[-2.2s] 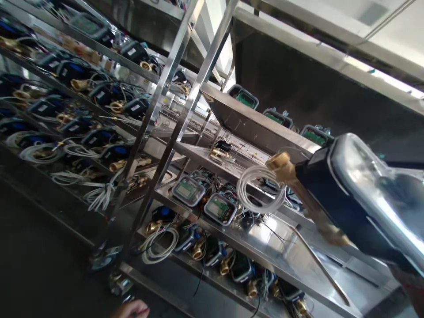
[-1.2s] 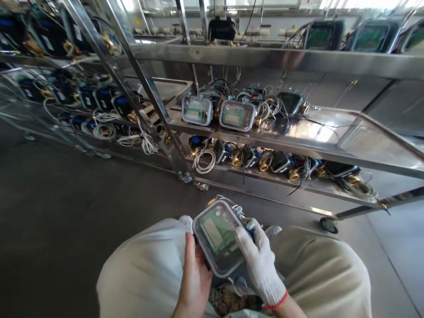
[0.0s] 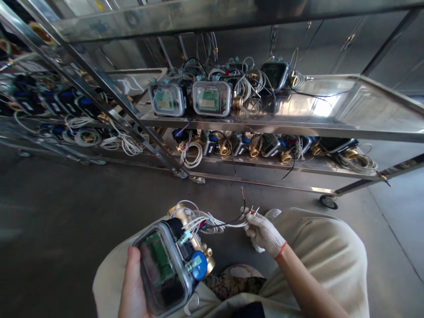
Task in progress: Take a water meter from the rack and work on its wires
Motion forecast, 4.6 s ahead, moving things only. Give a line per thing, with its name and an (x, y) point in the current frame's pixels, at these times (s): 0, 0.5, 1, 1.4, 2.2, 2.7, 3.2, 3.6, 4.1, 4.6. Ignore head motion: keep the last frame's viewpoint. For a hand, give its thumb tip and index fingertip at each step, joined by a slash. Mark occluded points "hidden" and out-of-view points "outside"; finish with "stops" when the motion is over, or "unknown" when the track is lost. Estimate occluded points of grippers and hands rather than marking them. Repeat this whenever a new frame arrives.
water meter with clear lid, brass pipe and wires: (169, 263) (172, 270) (199, 295) (220, 309) (213, 304) (206, 308) (206, 308) (207, 306) (216, 301) (183, 257)
left hand: (138, 244)/(145, 243) (144, 252)/(159, 243) (183, 261)/(190, 265) (216, 266)/(221, 259) (210, 260)/(214, 272) (206, 260)/(212, 272) (205, 261)/(213, 272) (207, 261)/(212, 274) (210, 257)/(219, 258) (165, 237)/(185, 233)
right hand: (247, 215)/(244, 212) (258, 218)/(253, 215) (245, 197)/(243, 194) (216, 242)/(211, 235) (232, 230)/(229, 228) (225, 240)/(238, 234) (235, 240)/(240, 239) (239, 238)/(240, 237) (209, 242)/(212, 240) (255, 202)/(251, 194)

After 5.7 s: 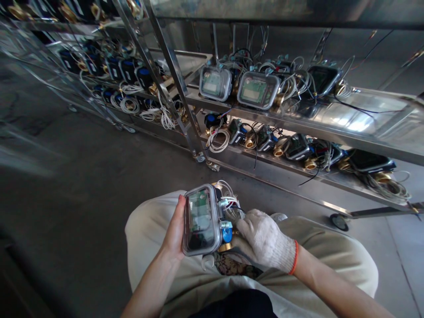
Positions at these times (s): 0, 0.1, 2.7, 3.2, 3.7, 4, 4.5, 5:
water meter with clear lid, brass pipe and wires: (205, 220) (206, 220) hidden hidden (206, 213) (202, 212) (206, 221) (208, 212)
small steel open-end wrench: (209, 264) (209, 264) (209, 264) (209, 264) (227, 236) (255, 226) (247, 249) (240, 242)

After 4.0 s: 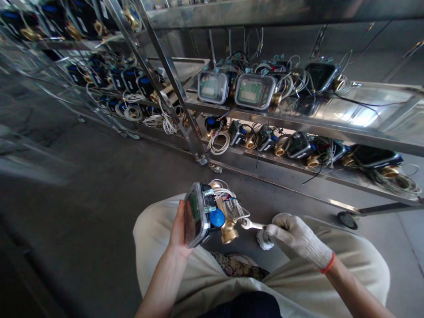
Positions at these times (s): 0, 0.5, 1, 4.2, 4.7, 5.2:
water meter with clear lid, brass pipe and wires: (205, 215) (210, 223) (212, 214) (205, 224) (213, 229) (214, 221)
small steel open-end wrench: (256, 226) (246, 248) (239, 242) (247, 245) (246, 247) (246, 237)
left hand: (188, 204)/(200, 196) (197, 203)/(211, 199) (180, 207)/(198, 197) (192, 209)/(207, 203) (191, 207)/(214, 204) (184, 209)/(204, 203)
right hand: (268, 229)/(278, 242) (260, 241)/(270, 246) (241, 241)/(242, 254) (258, 246)/(256, 245) (254, 243)/(257, 252) (248, 233)/(250, 249)

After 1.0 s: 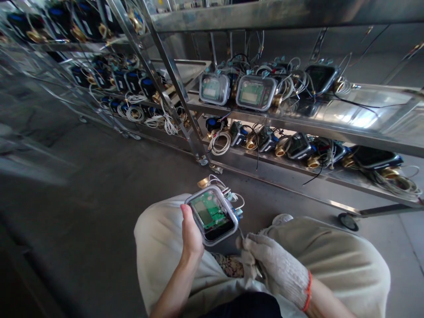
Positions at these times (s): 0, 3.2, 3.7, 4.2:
water meter with clear lid, brass pipe and wires: (213, 214) (206, 223) (214, 228) (215, 221)
small steel open-end wrench: (241, 239) (248, 237) (249, 237) (247, 231)
left hand: (181, 207)/(199, 196) (193, 208)/(208, 203) (193, 207)/(215, 204) (185, 208)/(205, 202)
right hand: (242, 240)/(243, 254) (259, 245)/(257, 245) (254, 242)/(258, 252) (249, 233)/(251, 249)

